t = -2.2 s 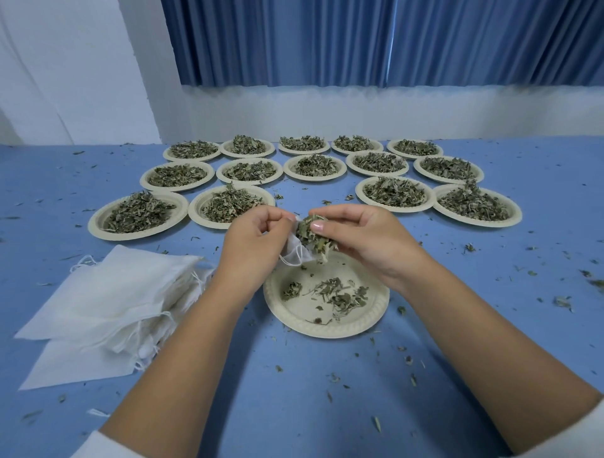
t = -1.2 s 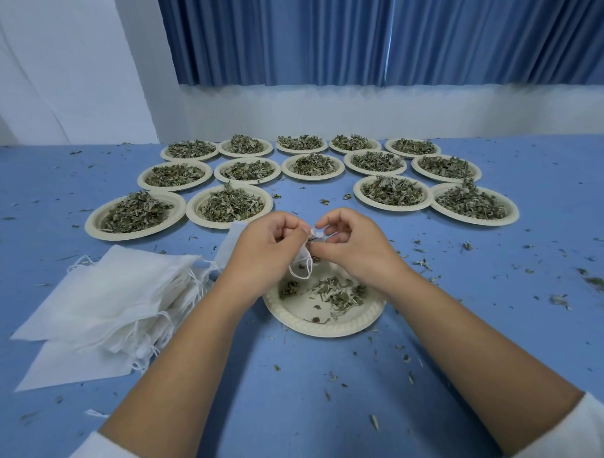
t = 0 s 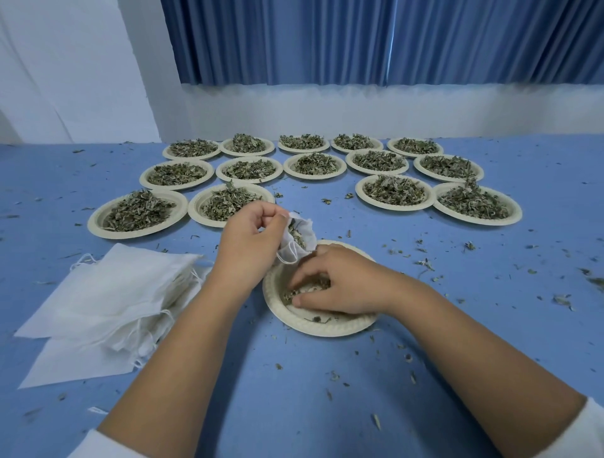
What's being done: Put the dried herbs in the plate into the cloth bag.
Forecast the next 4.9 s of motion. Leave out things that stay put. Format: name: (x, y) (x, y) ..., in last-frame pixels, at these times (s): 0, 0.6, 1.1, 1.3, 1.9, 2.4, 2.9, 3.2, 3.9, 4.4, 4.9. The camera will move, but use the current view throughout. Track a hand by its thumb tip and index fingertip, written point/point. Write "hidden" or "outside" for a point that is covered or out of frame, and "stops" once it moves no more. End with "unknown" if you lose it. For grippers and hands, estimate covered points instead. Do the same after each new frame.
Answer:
white drawstring cloth bag: (295, 240) (296, 240) (297, 240) (298, 240) (297, 241) (299, 243) (298, 246) (311, 252) (305, 246) (313, 251) (310, 247)
left hand: (284, 212)/(290, 216) (286, 212)/(291, 216) (286, 211)/(291, 217) (287, 212)/(293, 216) (286, 213)/(291, 218) (291, 217)/(298, 219) (295, 219)/(300, 221) (311, 226)/(315, 231) (302, 218)/(308, 222) (310, 225)/(317, 228) (301, 220)/(307, 224)
right hand: (291, 299)/(285, 289) (324, 269)/(301, 280) (308, 318)/(280, 291) (296, 320)/(276, 304) (297, 313)/(287, 312) (312, 238)/(309, 233) (312, 236)/(311, 231) (315, 242)/(322, 234) (308, 238)/(319, 228) (309, 248)/(315, 246) (309, 236)/(308, 238)

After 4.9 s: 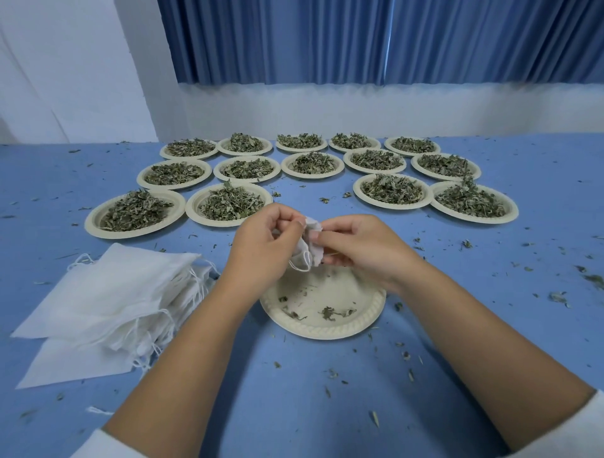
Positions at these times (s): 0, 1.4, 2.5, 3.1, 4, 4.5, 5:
white drawstring cloth bag: (308, 246) (298, 238) (302, 247) (317, 247) (325, 254) (324, 252) (386, 192)
left hand: (299, 219)/(305, 222) (285, 215)/(292, 216) (300, 219)/(305, 222) (316, 221)/(323, 226) (325, 229)/(333, 237) (310, 224)/(326, 233) (293, 244)/(276, 223)
right hand: (307, 235)/(306, 237) (281, 310)/(273, 310) (306, 240)/(298, 240) (310, 245)/(307, 240) (315, 246)/(317, 246) (316, 223)/(310, 232) (411, 207)/(413, 193)

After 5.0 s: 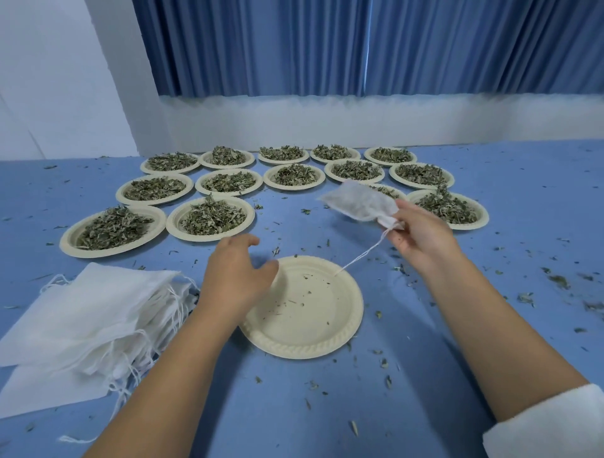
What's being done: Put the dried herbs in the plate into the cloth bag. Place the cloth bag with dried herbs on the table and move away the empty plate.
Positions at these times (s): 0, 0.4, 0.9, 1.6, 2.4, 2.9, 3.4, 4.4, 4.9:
white drawstring cloth bag: (362, 203) (457, 194) (512, 212) (535, 218) (521, 228) stops
beige paper plate: (300, 307) (300, 307) (300, 307) (300, 307) (300, 307) (303, 305) (246, 285) (216, 301) (214, 303)
beige paper plate heaped with herbs: (379, 196) (379, 196) (379, 196) (379, 196) (379, 196) (373, 210) (354, 224) (335, 289) (335, 289)
left hand: (274, 256)/(257, 237) (281, 258)/(277, 241) (335, 265)/(343, 261) (328, 263)/(337, 263) (264, 260)/(252, 256) (257, 271)/(265, 264) (193, 261)/(201, 248) (245, 248)/(252, 238) unknown
right hand: (387, 217)/(389, 203) (477, 219)/(481, 206) (512, 240)/(518, 221) (502, 228)/(505, 224) (378, 220)/(374, 209) (392, 221)/(405, 219) (385, 233)/(385, 230) (287, 225)/(273, 229) (96, 284)/(64, 274)

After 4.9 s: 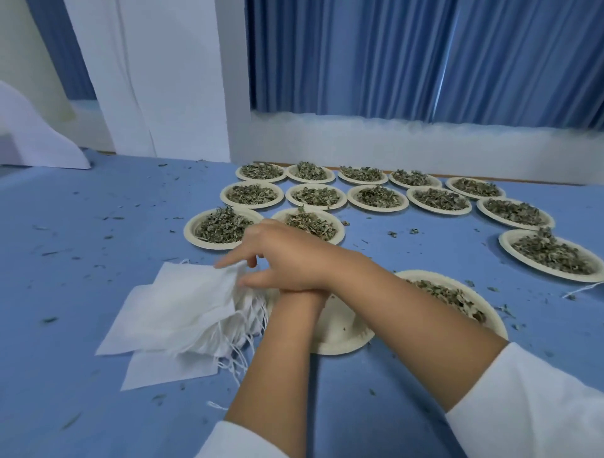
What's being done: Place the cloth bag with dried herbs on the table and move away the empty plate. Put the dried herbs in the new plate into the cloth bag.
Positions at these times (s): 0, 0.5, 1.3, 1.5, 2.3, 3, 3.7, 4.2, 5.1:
white drawstring cloth bag: (179, 302) (294, 198) (381, 249) (383, 249) (388, 228) (382, 237) (377, 227) (371, 249) (392, 270)
right hand: (238, 274)/(215, 262) (338, 188)/(328, 185) (414, 237)/(393, 200) (400, 240)/(382, 223) (418, 225)/(403, 217) (398, 235)/(397, 210) (387, 228)/(395, 223) (379, 253)/(390, 253) (417, 299)/(411, 280)

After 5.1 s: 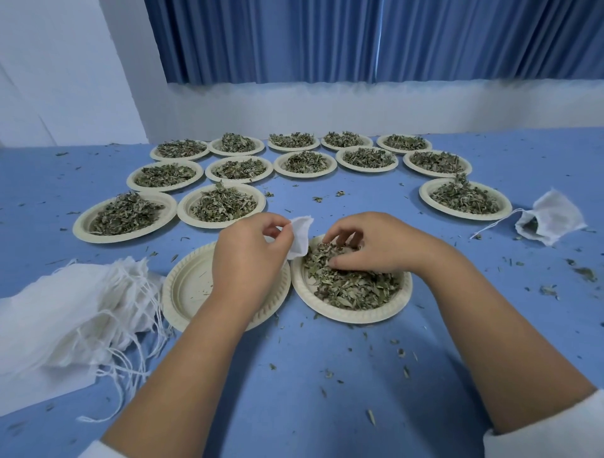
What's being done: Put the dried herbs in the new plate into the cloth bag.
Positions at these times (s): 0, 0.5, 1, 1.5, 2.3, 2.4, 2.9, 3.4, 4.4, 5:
white drawstring cloth bag: (296, 236) (297, 236) (297, 234) (312, 249) (301, 249) (300, 251) (304, 249) (309, 250) (318, 251) (295, 242)
clump of dried herbs: (330, 255) (337, 253) (347, 230) (335, 227) (323, 240) (316, 244) (326, 240) (337, 244) (331, 244) (307, 231)
left hand: (288, 222)/(291, 222) (289, 223)/(291, 223) (291, 220)/(293, 222) (307, 227)/(315, 233) (305, 228)/(311, 230) (302, 229)/(310, 229) (310, 228)/(316, 231) (326, 237)/(331, 239) (319, 228)/(326, 231) (287, 215)/(296, 216)
right hand: (325, 262)/(320, 244) (334, 260)/(327, 248) (339, 226)/(335, 209) (329, 220)/(326, 207) (309, 247)/(307, 235) (310, 238)/(301, 232) (318, 240)/(319, 216) (323, 248)/(331, 237) (328, 244)/(320, 234) (324, 259)/(315, 228)

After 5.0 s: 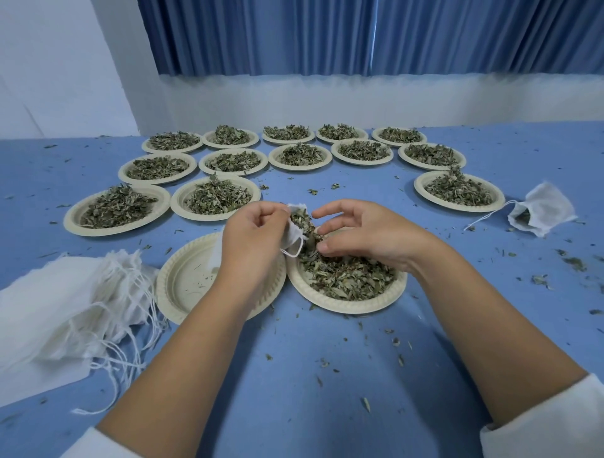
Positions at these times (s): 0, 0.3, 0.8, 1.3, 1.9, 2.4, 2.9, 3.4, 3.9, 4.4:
white drawstring cloth bag: (291, 233) (300, 240) (309, 238) (305, 226) (313, 237) (295, 229) (294, 228) (299, 237) (302, 248) (297, 244)
clump of dried herbs: (302, 223) (311, 225) (321, 222) (308, 218) hidden hidden hidden hidden hidden hidden
left hand: (282, 207)/(292, 208) (298, 216)/(305, 216) (306, 217)/(313, 220) (293, 208)/(298, 211) (305, 217)/(311, 220) (280, 209)/(287, 211) (278, 209)/(286, 209) (291, 217)/(299, 219) (308, 224)/(313, 229) (299, 217)/(303, 220)
right hand: (319, 250)/(311, 220) (313, 233)/(320, 219) (308, 235)/(308, 223) (319, 215)/(311, 211) (311, 229)/(312, 226) (303, 266)/(301, 239) (314, 247)/(313, 238) (317, 226)/(320, 219) (312, 239)/(323, 218) (316, 231)/(318, 235)

